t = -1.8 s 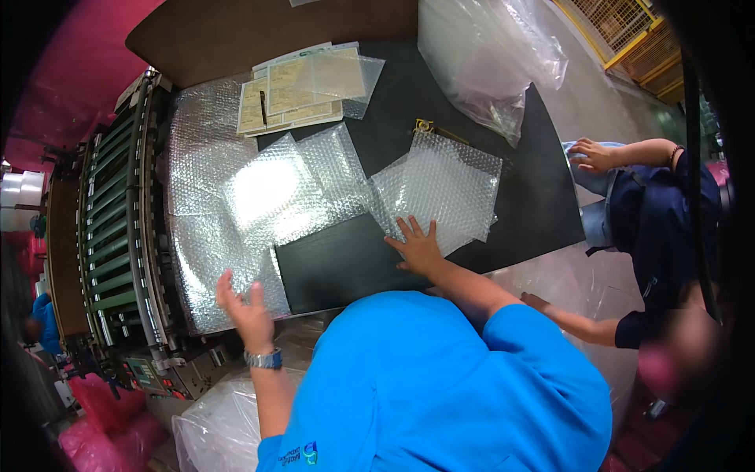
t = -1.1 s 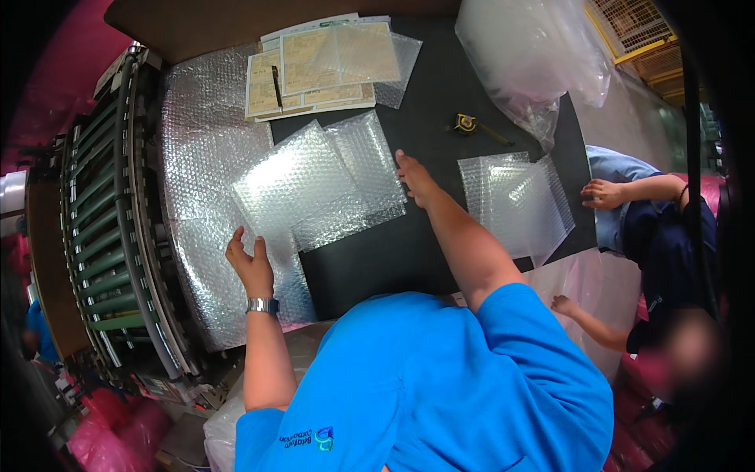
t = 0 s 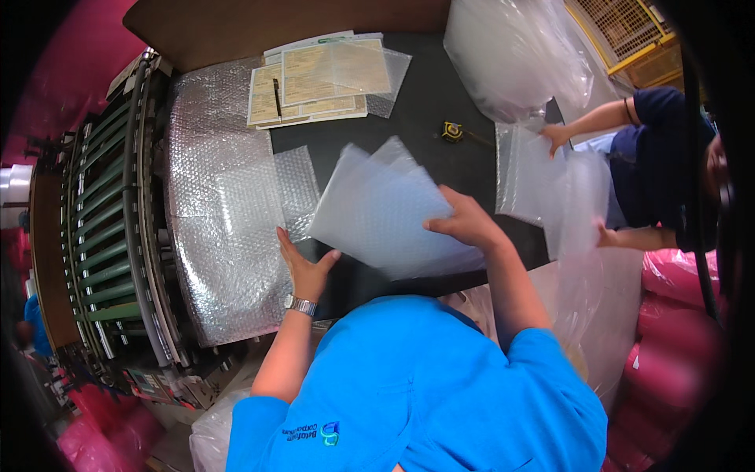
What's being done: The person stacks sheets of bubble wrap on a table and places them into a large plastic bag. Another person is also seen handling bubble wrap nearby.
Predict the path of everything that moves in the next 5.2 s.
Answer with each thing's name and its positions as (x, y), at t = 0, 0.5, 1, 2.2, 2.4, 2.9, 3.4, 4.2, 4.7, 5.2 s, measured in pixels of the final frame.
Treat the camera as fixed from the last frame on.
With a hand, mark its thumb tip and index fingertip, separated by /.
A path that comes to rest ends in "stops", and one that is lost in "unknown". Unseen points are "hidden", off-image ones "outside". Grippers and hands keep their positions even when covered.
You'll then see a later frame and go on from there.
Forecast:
stack of bubble wrap sheets: (392, 215) (379, 242) (370, 231) (388, 244) (386, 230) (387, 225) (392, 221) (528, 280) hidden hidden
pair of bubble wrap sheets: hidden hidden hidden hidden hidden hidden hidden (380, 183) (408, 233) (439, 232)
left hand: (339, 252)/(283, 228) (337, 248)/(320, 233) (351, 261)/(335, 249) (357, 275)/(347, 262) (356, 265)/(332, 247) (356, 271)/(327, 252) (352, 268)/(322, 249) (322, 198)/(341, 192) (373, 229)/(367, 218) (376, 248)/(363, 231)
right hand: (430, 227)/(427, 202) (430, 191)/(447, 158) (406, 238)/(410, 219) (428, 244)/(424, 221) (428, 228)/(423, 210) (428, 221)/(423, 204) (445, 214)/(429, 201) (540, 309)/(542, 301) (527, 316)/(528, 321) (479, 235)/(472, 222)

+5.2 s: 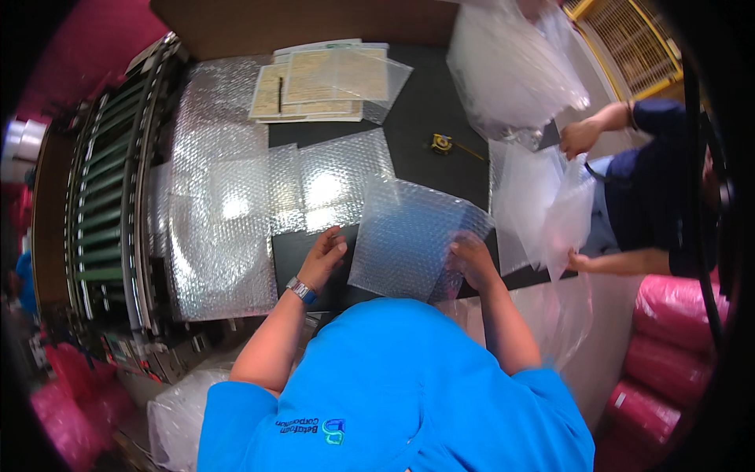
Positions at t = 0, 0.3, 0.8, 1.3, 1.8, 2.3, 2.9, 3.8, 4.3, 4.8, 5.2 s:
pair of bubble wrap sheets: (413, 240) (354, 241) (190, 346) (191, 452) (187, 467) outside outside hidden hidden hidden hidden
large clear plastic bag of bubble wrap: (183, 419) (183, 419) (183, 419) outside outside outside outside outside (236, 450) outside outside
left hand: (346, 247)/(339, 230) (323, 265)/(317, 252) (196, 398)/(178, 388) outside outside outside outside outside (256, 470)/outside outside outside
right hand: (452, 246)/(448, 234) (409, 233)/(397, 210) (249, 335)/(230, 282) (198, 431)/(177, 414) (200, 443)/(173, 439) (197, 455)/(172, 467) (194, 450)/(192, 469) outside (231, 431)/(210, 419) (188, 471)/(192, 467) (185, 455)/(185, 453)

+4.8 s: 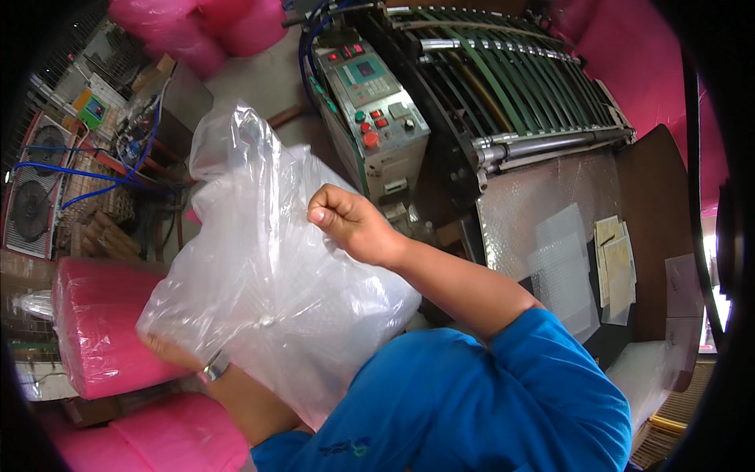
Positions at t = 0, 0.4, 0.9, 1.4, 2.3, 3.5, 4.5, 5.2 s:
large clear plastic bag of bubble wrap: (281, 271) (326, 260) (327, 192) stops
stack of bubble wrap sheets: (564, 271) (564, 271) (564, 271) (564, 271) (565, 306) (548, 341) (561, 349) (560, 344)
left hand: (153, 316)/(155, 305) (189, 240)/(173, 211) (218, 165)/(202, 151) (601, 248)/(608, 237) (555, 284)/(552, 253) (517, 320)/(538, 294) (553, 341)/(563, 316) (545, 328)/(551, 320)
right hand: (312, 211)/(318, 220) (338, 206)/(339, 205) (525, 320)/(530, 312) (569, 353)/(562, 357) (559, 325)/(560, 329) (555, 373)/(567, 364) (574, 379)/(585, 368) (583, 366)/(590, 358)

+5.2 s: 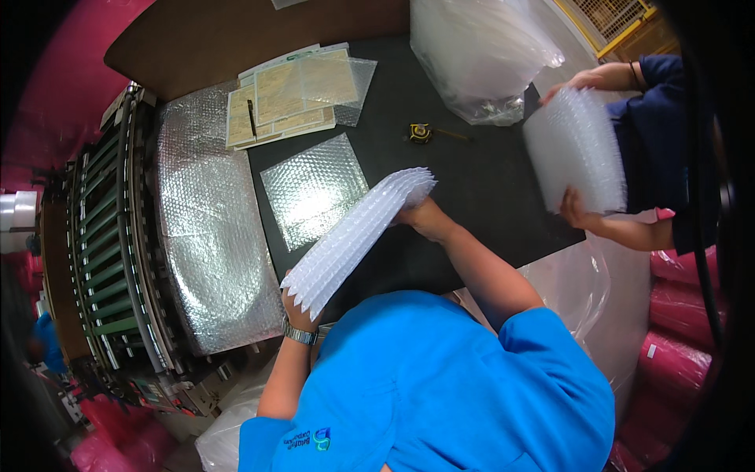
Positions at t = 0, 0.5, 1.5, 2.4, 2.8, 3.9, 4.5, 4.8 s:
stack of bubble wrap sheets: (356, 238) (340, 234) (319, 248) (315, 233) (327, 230) (532, 313) hidden hidden
pair of bubble wrap sheets: hidden hidden hidden hidden hidden (364, 218) (238, 305) (174, 439)
left hand: (324, 284)/(315, 272) (323, 294)/(304, 281) (313, 301)/(295, 294) (283, 297)/(270, 273) (273, 281)/(286, 262) (314, 248)/(321, 228) (247, 419)/(226, 407) outside
right hand: (388, 216)/(383, 193) (387, 216)/(388, 184) (364, 217)/(356, 213) (398, 213)/(368, 198) (403, 229)/(377, 218) (526, 339)/(534, 351) (285, 311)/(262, 275) (196, 441)/(164, 412)

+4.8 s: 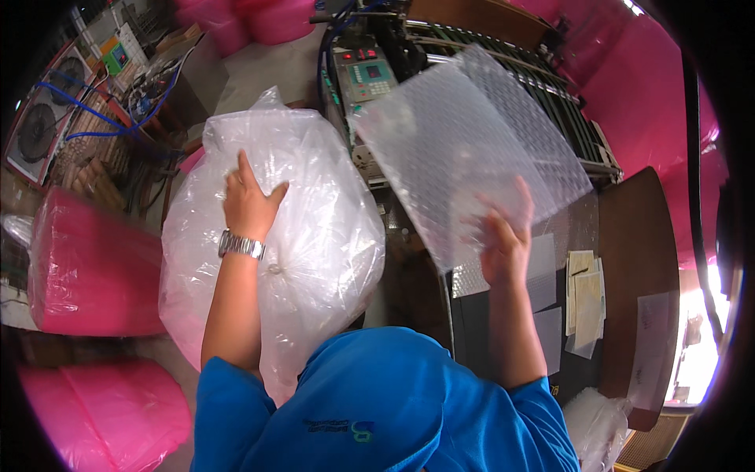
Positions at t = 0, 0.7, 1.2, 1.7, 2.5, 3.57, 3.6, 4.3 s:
large clear plastic bag of bubble wrap: (274, 242) (252, 249) (241, 246) (231, 234) (279, 221) (419, 203) stops
pair of bubble wrap sheets: (466, 153) (351, 152) (334, 138) (274, 214) hidden hidden hidden hidden
stack of bubble wrap sheets: (540, 301) (540, 301) (540, 301) (540, 301) (540, 301) (531, 312) (529, 312) (510, 330)
left hand: (279, 186)/(244, 156) (243, 217)/(232, 213) (241, 202)/(224, 171) (137, 148)/(140, 144) (233, 216)/(241, 198) (533, 257)/(537, 242) (533, 255)/(537, 239) (509, 308)/(505, 293)
right hand: (495, 214)/(516, 181) (404, 180)/(399, 145) (374, 183)/(377, 145) (339, 226)/(319, 184) (407, 244)/(408, 228) (528, 372)/(521, 382) (528, 370)/(520, 379) (514, 355)/(516, 360)

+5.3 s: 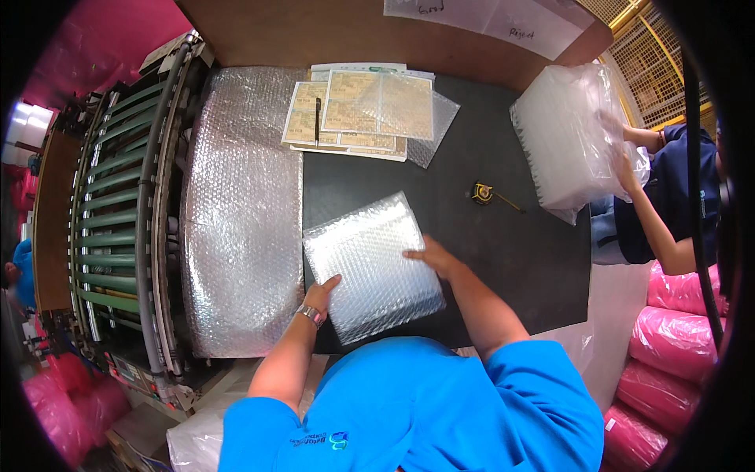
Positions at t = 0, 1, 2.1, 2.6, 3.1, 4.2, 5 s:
stack of bubble wrap sheets: (374, 267) (360, 244) (366, 292) (393, 295) (381, 282) (378, 261) (441, 279)
left hand: (339, 277)/(341, 275) (279, 268)/(263, 260) (353, 306)/(300, 237) (366, 293)/(346, 271) (364, 298)/(350, 286) (336, 303)/(315, 284) (362, 271)/(362, 257)
right hand: (404, 253)/(411, 239) (399, 235)/(410, 225) (424, 293)/(402, 248) (439, 268)/(449, 221) (421, 283)/(432, 265) (416, 262)/(416, 232) (492, 292)/(474, 263)

